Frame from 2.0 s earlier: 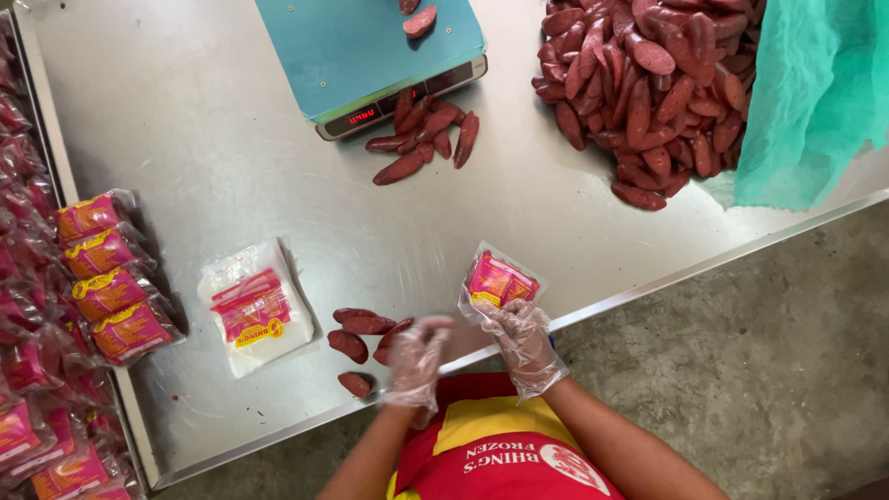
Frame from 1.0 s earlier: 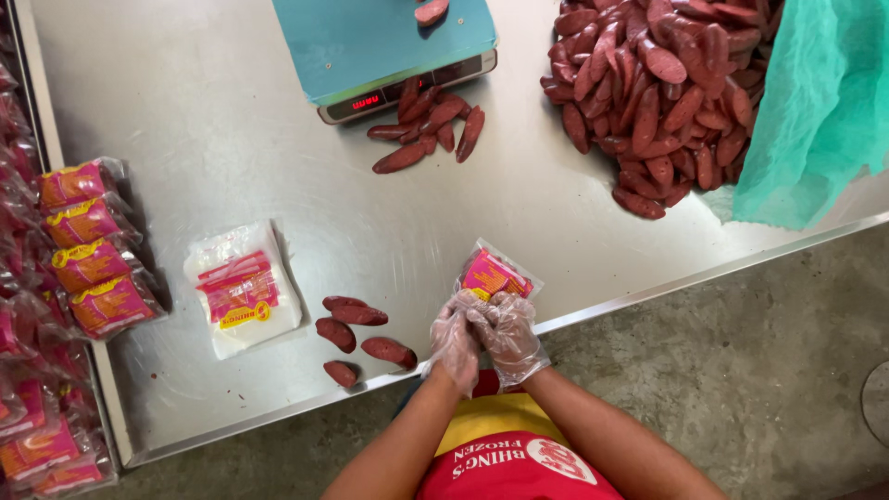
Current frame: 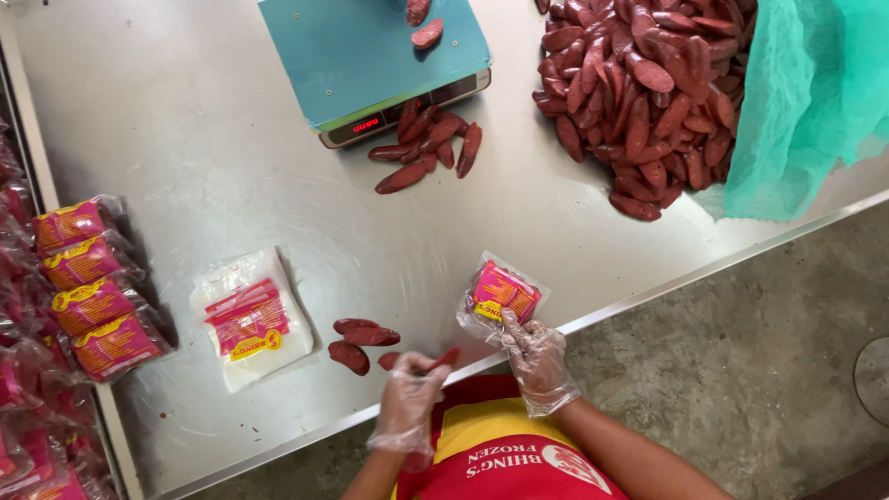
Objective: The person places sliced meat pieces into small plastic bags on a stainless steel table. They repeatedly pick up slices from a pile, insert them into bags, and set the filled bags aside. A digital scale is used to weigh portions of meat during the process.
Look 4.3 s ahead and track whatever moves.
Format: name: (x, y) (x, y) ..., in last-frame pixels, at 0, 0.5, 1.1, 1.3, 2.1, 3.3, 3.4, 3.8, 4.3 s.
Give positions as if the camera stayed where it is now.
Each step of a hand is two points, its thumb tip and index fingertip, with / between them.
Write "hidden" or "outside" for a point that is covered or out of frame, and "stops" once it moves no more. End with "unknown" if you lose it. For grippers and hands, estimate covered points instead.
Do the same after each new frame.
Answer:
pink-labelled plastic bag: (503, 296) (510, 290) (509, 299) (507, 297) (511, 298) (513, 301) (511, 302) (517, 303) (518, 319)
red meat slice: (372, 336) (372, 336) (385, 329) (414, 330) hidden hidden hidden hidden hidden
red meat slice: (349, 357) (349, 357) (349, 357) (349, 357) (349, 357) (349, 357) (349, 357) (349, 357) (378, 370)
left hand: (449, 367)/(438, 366) (512, 317)/(517, 323) (375, 342)/(387, 316) (415, 347)/(408, 337) (490, 320)/(498, 325) (504, 331)/(508, 341) (503, 327)/(505, 338) (476, 356)/(494, 336) (380, 367)/(389, 373)
right hand: (508, 336)/(505, 307) (514, 336)/(509, 329) (498, 346)/(503, 309) (500, 335)/(498, 311) (506, 340)/(499, 318) (514, 350)/(504, 329) (513, 349)/(502, 329) (521, 349)/(508, 330) (507, 368)/(506, 326)

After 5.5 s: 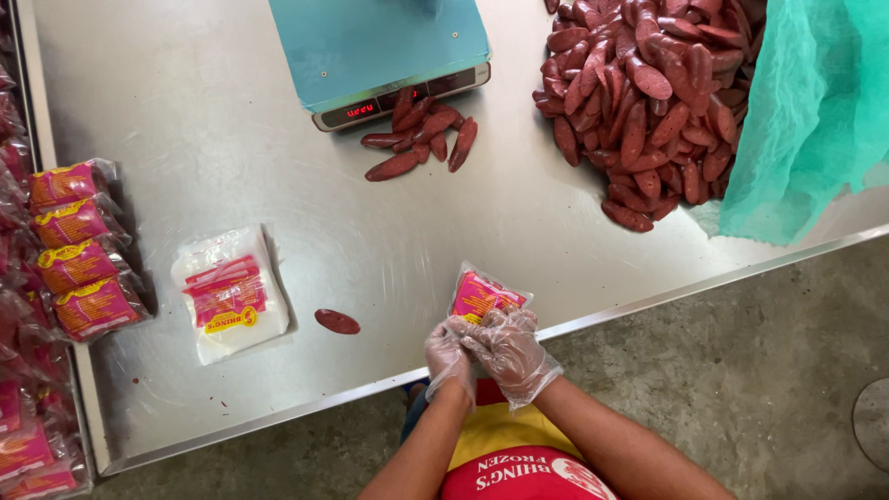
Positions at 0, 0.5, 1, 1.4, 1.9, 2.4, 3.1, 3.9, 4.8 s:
pink-labelled plastic bag: (488, 300) (458, 310) (460, 317) (459, 321) (466, 317) (466, 317) (467, 323) (471, 311) (491, 308)
red meat slice: (336, 321) (336, 321) (336, 321) (343, 326) (428, 381) hidden hidden hidden hidden
left hand: (456, 317)/(466, 316) (454, 349)/(457, 313) (466, 347)/(463, 306) (336, 338)/(342, 310) (427, 386)/(431, 378) (474, 365)/(468, 341) (453, 360)/(430, 347) (452, 352)/(441, 318) (489, 329)/(472, 311)
right hand: (469, 344)/(455, 322) (471, 350)/(454, 336) (478, 359)/(467, 355) (478, 355)/(478, 351) (477, 354)/(464, 335) (481, 364)/(463, 342) (483, 360)/(469, 324) (500, 357)/(484, 314) (510, 292)/(492, 273)

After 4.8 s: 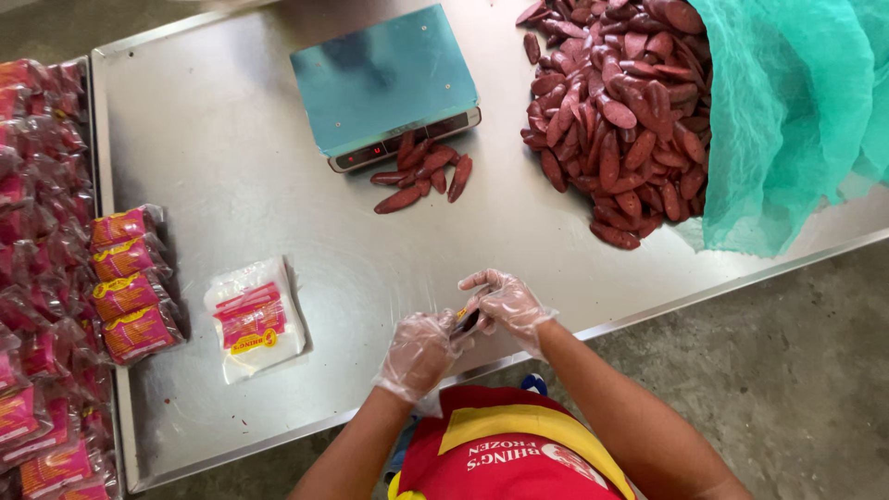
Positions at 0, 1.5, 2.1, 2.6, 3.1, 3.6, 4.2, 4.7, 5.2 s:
pink-labelled plastic bag: (465, 321) (460, 326) (448, 336) (447, 338) (454, 326) (397, 371) (155, 361) (149, 356) (149, 356)
bunch of red meat slices: (422, 172) (422, 172) (422, 172) (422, 172) (422, 172) (422, 172) (422, 172) (422, 172) (404, 162)
left hand: (463, 340)/(449, 324) (443, 285)/(461, 286) (442, 349)/(446, 354) (422, 315)/(421, 319) (446, 334)/(447, 324) (390, 386)/(387, 357) (156, 372)/(144, 342) (255, 301)/(276, 290) (402, 184)/(388, 161)
right hand: (481, 305)/(466, 289) (462, 306)/(460, 296) (460, 355)/(458, 354) (461, 316)/(466, 315) (443, 337)/(438, 301) (417, 365)/(419, 344) (401, 372)/(397, 358) (396, 363)/(392, 355) (464, 240)/(471, 218)

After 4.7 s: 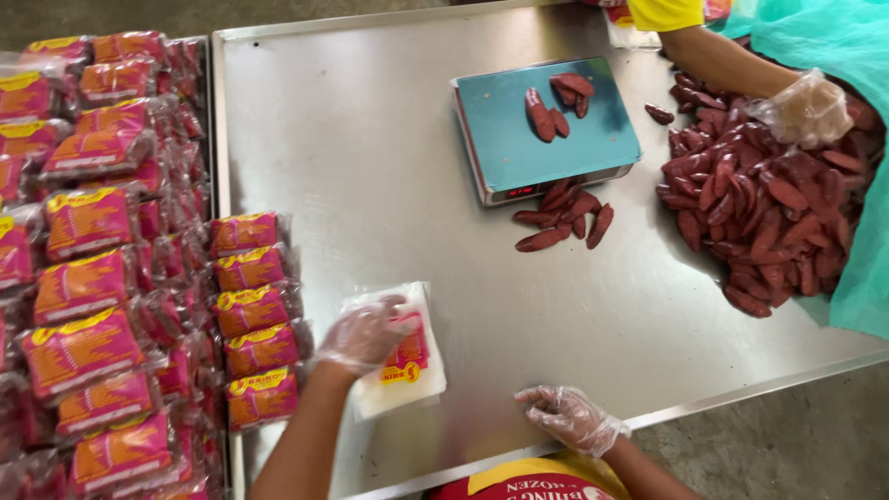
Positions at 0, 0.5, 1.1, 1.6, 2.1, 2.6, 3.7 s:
pink-labelled plastic bag: hidden hidden hidden hidden (397, 334) (440, 418) (482, 386)
bunch of red meat slices: (564, 218) (572, 212) (574, 218) (549, 338) (535, 363) stops
left hand: (397, 334)/(414, 323) (550, 229)/(531, 202) (555, 233)/(549, 217) (533, 359)/(523, 327) (417, 362)/(407, 365) (444, 405)/(443, 397) (475, 372)/(447, 327)
right hand: (532, 416)/(520, 404) (599, 293)/(605, 271) (566, 219)/(570, 199) (540, 344)/(540, 313) (546, 327)/(542, 311) (453, 402)/(443, 374) (477, 387)/(494, 384)

